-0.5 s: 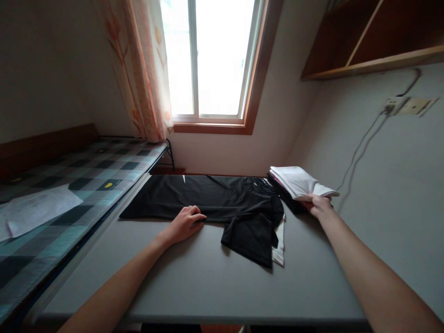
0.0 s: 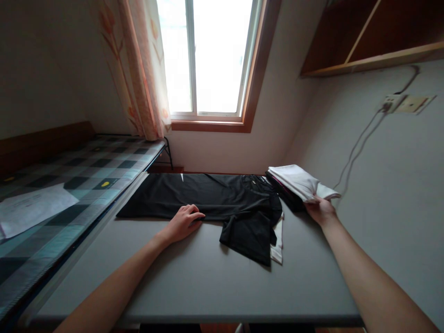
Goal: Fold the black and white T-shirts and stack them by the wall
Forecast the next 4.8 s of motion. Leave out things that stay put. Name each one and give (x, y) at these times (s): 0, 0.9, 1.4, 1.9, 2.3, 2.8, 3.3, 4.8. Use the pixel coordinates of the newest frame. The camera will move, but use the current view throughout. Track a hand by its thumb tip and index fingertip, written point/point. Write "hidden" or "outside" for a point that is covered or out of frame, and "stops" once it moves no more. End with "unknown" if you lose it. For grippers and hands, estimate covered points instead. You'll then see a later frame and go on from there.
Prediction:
left hand: (200, 221)/(205, 217) (200, 222)/(206, 217) (200, 222)/(206, 217) (199, 222)/(204, 217) (196, 219)/(197, 218) (195, 217)/(197, 221) (173, 202)/(173, 201) (149, 197)/(142, 194)
right hand: (310, 192)/(304, 190) (305, 188)/(308, 181) (287, 199)/(295, 187) (248, 200)/(249, 193) (250, 204)/(249, 200) (266, 202)/(265, 201) (265, 203)/(268, 208) (268, 207)/(264, 204)

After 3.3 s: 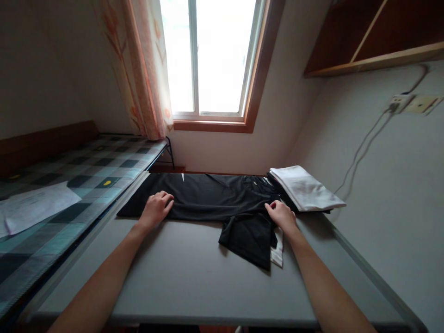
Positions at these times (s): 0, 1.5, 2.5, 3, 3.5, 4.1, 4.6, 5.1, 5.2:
black T-shirt with white logo: (210, 197) (211, 197) (205, 205) (205, 205) (204, 203) (204, 202) (205, 199) stops
left hand: (173, 202)/(173, 201) (150, 197)/(143, 194) (131, 207)/(126, 198) (180, 208)/(180, 199) (182, 204)/(182, 194) (181, 203)/(181, 196) (205, 222)/(208, 214) (213, 229)/(235, 221) (216, 233)/(238, 225)
right hand: (266, 205)/(269, 209) (269, 208)/(265, 206) (269, 213)/(268, 214) (259, 204)/(258, 204) stops

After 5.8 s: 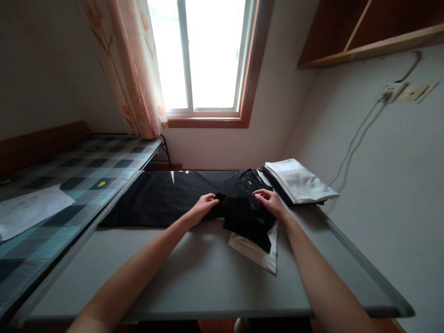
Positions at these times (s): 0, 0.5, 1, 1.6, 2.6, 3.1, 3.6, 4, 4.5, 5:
left hand: (221, 202)/(219, 202) (220, 203)/(217, 193) (209, 202)/(218, 194) (210, 203)/(210, 201) (219, 214)/(222, 215) (222, 219)/(222, 222) (220, 217)/(223, 204) (220, 217)/(221, 202) (220, 217)/(220, 202) (219, 216)/(223, 205)
right hand: (254, 195)/(252, 196) (247, 204)/(242, 199) (243, 202)/(241, 204) (248, 200)/(246, 197) (252, 196)/(252, 196) (257, 204)/(253, 203) (232, 203)/(229, 197) (229, 212)/(231, 199) (253, 200)/(255, 206) (252, 206)/(261, 211)

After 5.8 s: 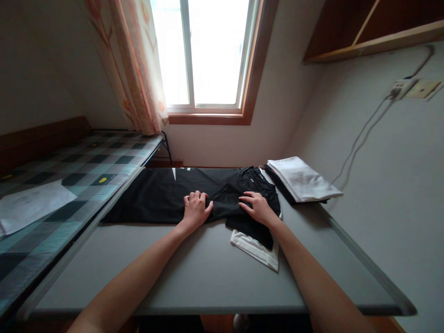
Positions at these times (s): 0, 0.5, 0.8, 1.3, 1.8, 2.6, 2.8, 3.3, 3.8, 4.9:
left hand: (212, 202)/(208, 198) (211, 203)/(213, 197) (214, 204)/(217, 201) (214, 203)/(216, 203) (223, 212)/(225, 206) (220, 215)/(224, 212) (219, 214)/(223, 213) (219, 208)/(220, 209) (220, 211)/(220, 211) (220, 213)/(222, 212)
right hand: (240, 204)/(239, 199) (241, 203)/(240, 196) (242, 203)/(240, 195) (241, 201)/(241, 195) (237, 203)/(235, 203) (234, 211)/(232, 208) (234, 213)/(231, 209) (235, 210)/(230, 207) (230, 209)/(226, 207) (266, 207)/(261, 207)

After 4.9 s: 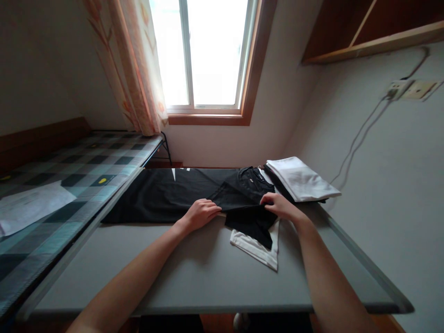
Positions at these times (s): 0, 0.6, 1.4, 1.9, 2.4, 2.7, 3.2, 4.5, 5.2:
left hand: (220, 212)/(221, 212) (222, 215)/(221, 215) (221, 214)/(222, 213) (220, 210)/(219, 211) (217, 207)/(217, 207) (215, 207)/(216, 206) (216, 208)/(216, 207) (199, 190)/(200, 204) (193, 190)/(198, 202)
right hand: (265, 207)/(260, 207) (257, 204)/(255, 200) (234, 207)/(234, 207) (232, 207)/(226, 208) (249, 201)/(246, 203) (256, 192)/(256, 195) (265, 190)/(259, 184) (275, 191)/(266, 190) (266, 190)/(259, 191)

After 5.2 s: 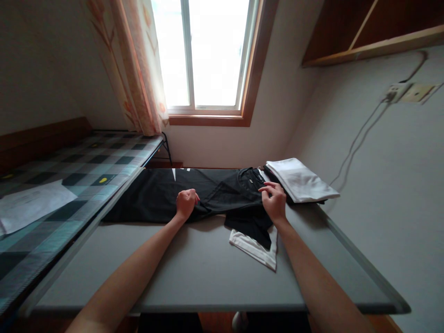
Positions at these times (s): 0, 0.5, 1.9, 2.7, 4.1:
left hand: (193, 190)/(198, 202) (163, 187)/(167, 185) (153, 194)/(156, 194) (164, 201)/(168, 200) (141, 197)/(137, 190)
right hand: (265, 190)/(259, 192) (263, 192)/(257, 191) (261, 194)/(258, 195) (256, 209)/(253, 201) (265, 199)/(260, 199)

